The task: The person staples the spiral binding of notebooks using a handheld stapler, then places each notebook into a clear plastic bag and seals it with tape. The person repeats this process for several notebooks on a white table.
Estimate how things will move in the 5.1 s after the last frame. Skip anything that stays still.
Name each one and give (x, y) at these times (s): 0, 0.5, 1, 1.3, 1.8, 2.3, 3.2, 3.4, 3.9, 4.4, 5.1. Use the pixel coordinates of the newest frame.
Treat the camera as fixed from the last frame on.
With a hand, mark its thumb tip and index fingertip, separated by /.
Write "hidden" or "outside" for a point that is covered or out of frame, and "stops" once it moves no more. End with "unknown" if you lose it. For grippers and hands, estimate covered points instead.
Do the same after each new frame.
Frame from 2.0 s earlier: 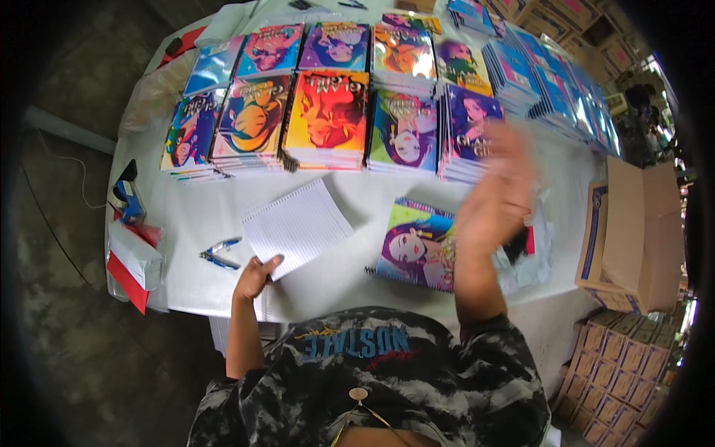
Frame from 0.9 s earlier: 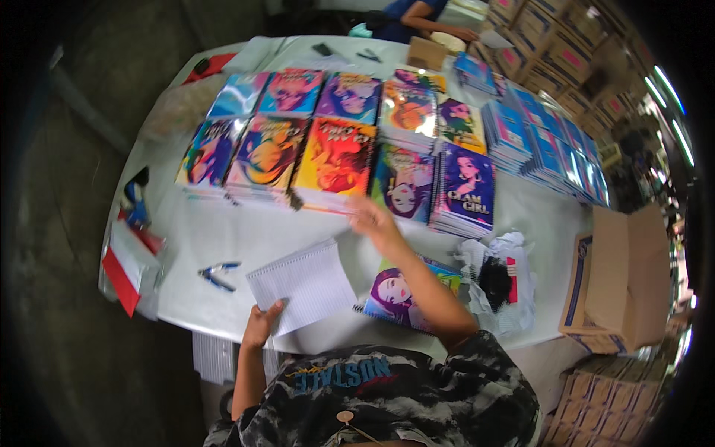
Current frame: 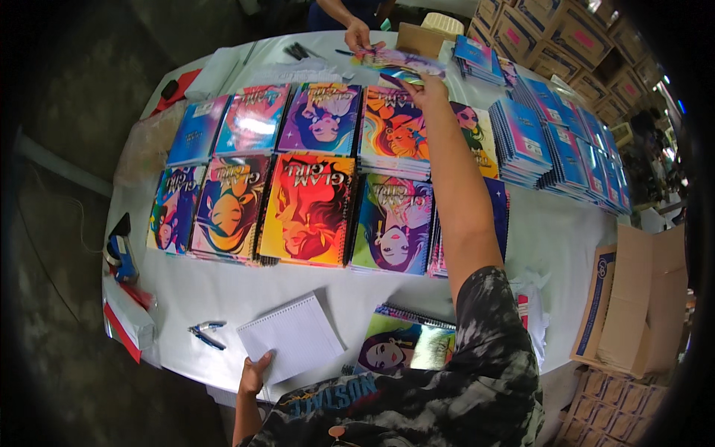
white punched notebook page block with blue back: (290, 337) (301, 337) (259, 313) (285, 343) stops
green and blue notebook cover with purple-haired girl: (399, 60) (287, 299) (261, 350) hidden hidden hidden hidden hidden hidden hidden hidden
left hand: (269, 354)/(273, 352) (255, 334)/(281, 335) (259, 352)/(254, 336) (282, 381)/(261, 346) (258, 334)/(261, 331) (258, 334)/(260, 333) (225, 322)/(231, 322) (223, 329)/(224, 325) (227, 336)/(233, 329) (227, 334)/(234, 323) (232, 333)/(233, 320)
right hand: (421, 66)/(417, 70) (342, 281)/(339, 264) (281, 374)/(303, 355) (304, 366)/(303, 357) (306, 364)/(307, 355) (300, 365)/(300, 354) (312, 353)/(311, 341) stops

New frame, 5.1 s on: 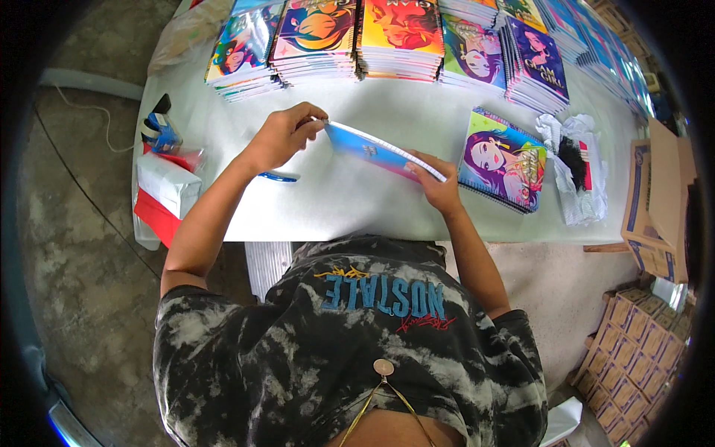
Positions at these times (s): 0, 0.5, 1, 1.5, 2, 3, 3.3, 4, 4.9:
white punched notebook page block with blue back: (380, 152) (376, 155) (388, 147) (388, 143) (390, 142) (389, 146) (387, 149) (378, 152) (381, 159)
black spiral coil: hidden (259, 198) (342, 156) (334, 160) (321, 110) (314, 112) (323, 112) stops
left hand: (323, 130)/(322, 121) (300, 116)/(311, 132) (311, 166)/(323, 141) (359, 175)/(363, 161) (319, 111)/(319, 119) (330, 116)/(335, 102) (333, 113)/(333, 101) (322, 122)/(327, 107) (331, 121)/(335, 106)
right hand: (410, 166)/(405, 153) (411, 168)/(403, 154) (417, 162)/(414, 149) (417, 159)/(416, 145) (418, 158)/(417, 144) (416, 162)/(412, 146) (414, 166)/(407, 150) (406, 172)/(399, 155) (402, 183)/(399, 159)

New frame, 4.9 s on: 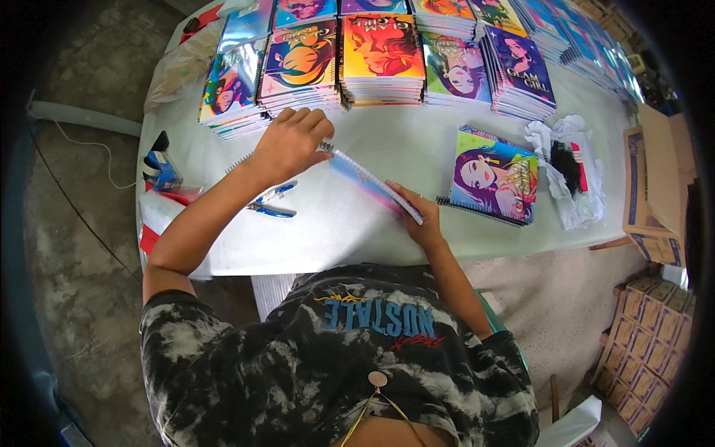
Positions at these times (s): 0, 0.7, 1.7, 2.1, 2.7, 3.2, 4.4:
white punched notebook page block with blue back: (374, 184) (369, 184) (342, 197) (337, 215) (354, 202) (348, 180) (348, 223)
green and blue notebook cover with purple-haired girl: hidden hidden (361, 199) (344, 206) (365, 201) hidden hidden
black spiral coil: (318, 145) (305, 129) (204, 155) (248, 197) (272, 177) (292, 142) (283, 177)
left hand: (322, 152)/(324, 138) (342, 226)/(335, 168) (325, 245)/(246, 188) (317, 236)/(194, 148) (351, 247)/(244, 180) (372, 256)/(347, 188) (377, 187)/(356, 184)
right hand: (397, 205)/(392, 183) (397, 204)/(391, 186) (370, 209)/(367, 183) (363, 206)/(358, 178) (369, 207)/(363, 184) (375, 201)/(367, 173) (360, 218)/(361, 196)

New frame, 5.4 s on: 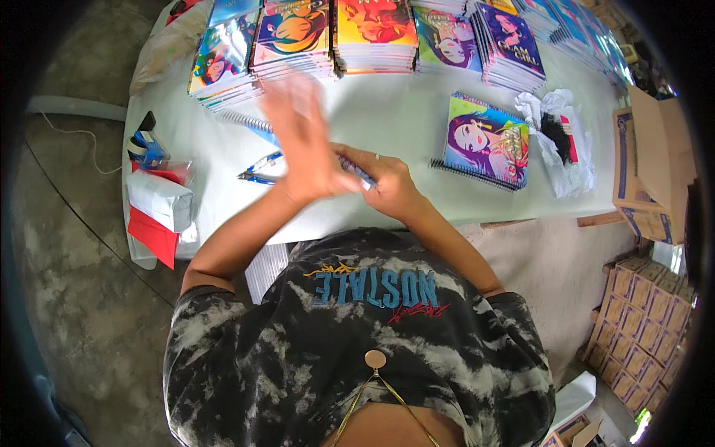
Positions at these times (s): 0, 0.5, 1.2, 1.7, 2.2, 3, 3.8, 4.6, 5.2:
white punched notebook page block with blue back: (341, 165) (340, 143) (346, 175) (388, 186) hidden hidden hidden hidden hidden
green and blue notebook cover with purple-haired girl: hidden hidden (347, 171) (404, 187) (484, 133) (450, 141) (463, 136) stops
black spiral coil: (263, 126) (310, 116) (377, 142) (443, 181) (471, 172) (414, 171) hidden hidden hidden
stack of spiral notebooks with purple-haired girl covers: (486, 142) (486, 142) (486, 142) (486, 142) (471, 143) (444, 144) (457, 141) stops
blue-handled cutting pliers: (259, 171) (259, 171) (259, 171) (259, 171) (259, 171) (259, 171) (304, 153) (365, 173) (398, 175)
left hand: (371, 219)/(339, 131) (381, 219)/(351, 154) (336, 145)/(341, 137) (378, 157)/(381, 151) (439, 115)/(426, 96) (405, 109)/(400, 105) (317, 192)/(308, 170) (360, 157)/(385, 163) (394, 160)/(418, 170)
right hand: (361, 175)/(342, 145) (353, 169)/(347, 122) (356, 150)/(360, 142) (393, 173)/(408, 162) (521, 157)/(531, 147) (457, 170)/(475, 160) (394, 138)/(391, 114) (397, 143)/(395, 134) (390, 139)/(389, 135)

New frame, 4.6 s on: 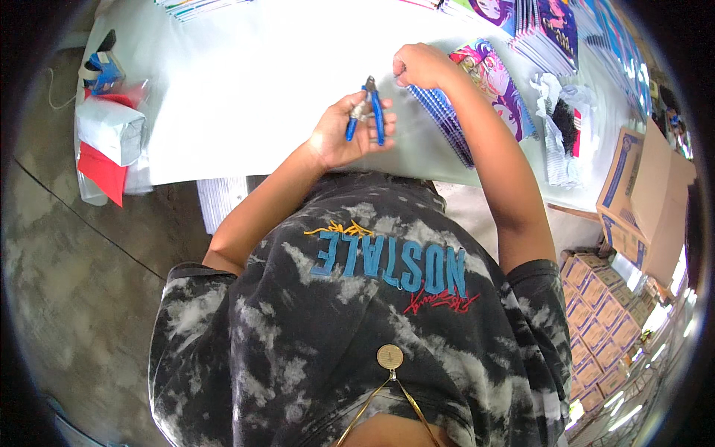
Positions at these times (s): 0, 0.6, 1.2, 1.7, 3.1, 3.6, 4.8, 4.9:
blue-handled cutting pliers: (366, 112) (401, 121) (403, 115) stops
left hand: (359, 91)/(389, 104) (398, 102)/(421, 120) (400, 93)/(415, 118) (403, 93)/(419, 119) (405, 91)/(425, 118) (407, 85)/(421, 114) (402, 96)/(425, 116) (398, 94)/(423, 116)
right hand: (402, 83)/(400, 73) (395, 77)/(393, 72) (394, 73)/(387, 66) (394, 71)/(385, 65) (399, 70)/(388, 61) (397, 67)/(387, 58) (428, 101)/(426, 71) (429, 99)/(425, 71)

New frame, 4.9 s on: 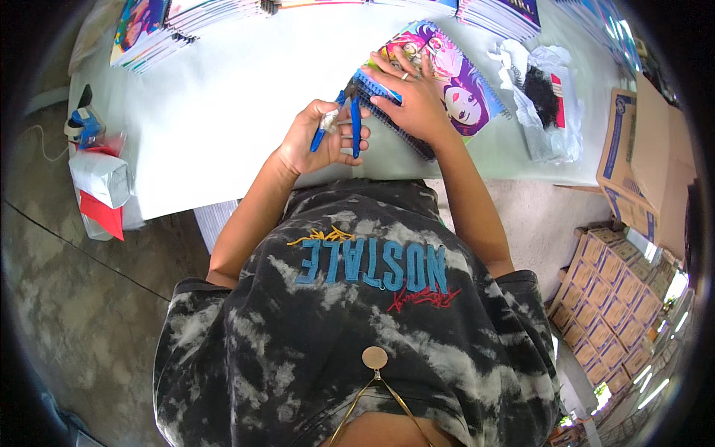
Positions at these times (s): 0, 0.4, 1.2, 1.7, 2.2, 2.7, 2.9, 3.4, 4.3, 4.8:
green and blue notebook cover with purple-haired girl: (440, 84) (440, 84) (440, 84) (440, 84) (440, 84) (440, 84) (429, 83) (398, 86) stops
stack of spiral notebooks with purple-haired girl covers: (432, 89) (432, 89) (432, 89) (432, 89) (432, 89) (432, 89) (421, 90) (400, 88) (393, 92) (392, 91)
blue-handled cutting pliers: (343, 118) (340, 105) (333, 121) (332, 124) (331, 127) (336, 109) (329, 120) (417, 21) (331, 54) (292, 128)
left hand: (334, 101)/(370, 116) (349, 105)/(346, 118) (325, 95)/(360, 116) (329, 99)/(354, 121) (329, 103)/(351, 127) (342, 111)/(331, 126) (333, 102)/(352, 119) (417, 35)/(399, 19) (342, 65)/(333, 64) (287, 107)/(302, 113)
right hand: (376, 97)/(365, 69) (374, 100)/(363, 70) (373, 98)/(359, 65) (372, 101)/(359, 59) (367, 106)/(359, 59) (374, 99)/(372, 54) (452, 62)/(472, 48) (420, 123)/(401, 133) (446, 131)/(453, 117) (405, 32)/(412, 27)

